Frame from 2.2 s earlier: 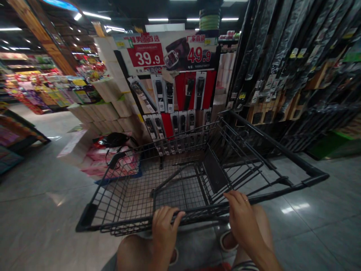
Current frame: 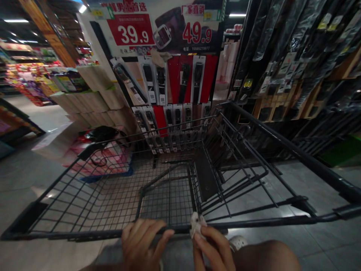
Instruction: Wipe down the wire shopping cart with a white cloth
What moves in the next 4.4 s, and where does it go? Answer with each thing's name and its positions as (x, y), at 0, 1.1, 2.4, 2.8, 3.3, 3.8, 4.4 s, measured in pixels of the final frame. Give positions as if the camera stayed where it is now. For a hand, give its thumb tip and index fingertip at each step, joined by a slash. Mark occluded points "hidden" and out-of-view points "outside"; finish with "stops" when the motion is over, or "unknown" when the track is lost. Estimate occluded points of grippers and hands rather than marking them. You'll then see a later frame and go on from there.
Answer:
black wire shopping cart: (178, 181) (177, 193) (170, 183) (167, 176) (167, 172) stops
small white cloth: hidden (219, 223) (221, 201) (207, 200) (206, 187) (205, 180) (197, 186)
left hand: (169, 230)/(169, 232) (175, 229)/(168, 226) (179, 200)/(172, 204) (179, 192)/(173, 195) (180, 184)/(172, 187) stops

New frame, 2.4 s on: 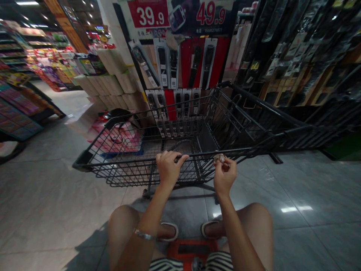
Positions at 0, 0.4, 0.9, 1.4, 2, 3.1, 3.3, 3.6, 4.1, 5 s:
black wire shopping cart: (180, 143) (179, 138) (178, 136) (178, 135) (179, 135) stops
small white cloth: (220, 159) (209, 161) (208, 152) (208, 147) (201, 151) (223, 143) (218, 152) (209, 166) (212, 165) (238, 144)
left hand: (187, 155)/(182, 158) (187, 149)/(182, 153) (188, 145)/(182, 149) (186, 143)/(181, 146) (186, 144)/(182, 147) (186, 146)/(181, 148) (186, 146)/(181, 149) stops
right hand: (219, 160)/(221, 159) (208, 160)/(212, 161) (207, 150)/(211, 152) (209, 144)/(210, 149) (199, 153)/(203, 152) (221, 143)/(226, 146) (216, 151)/(221, 154) (213, 162)/(212, 162) (215, 157)/(214, 158) (234, 141)/(240, 145)

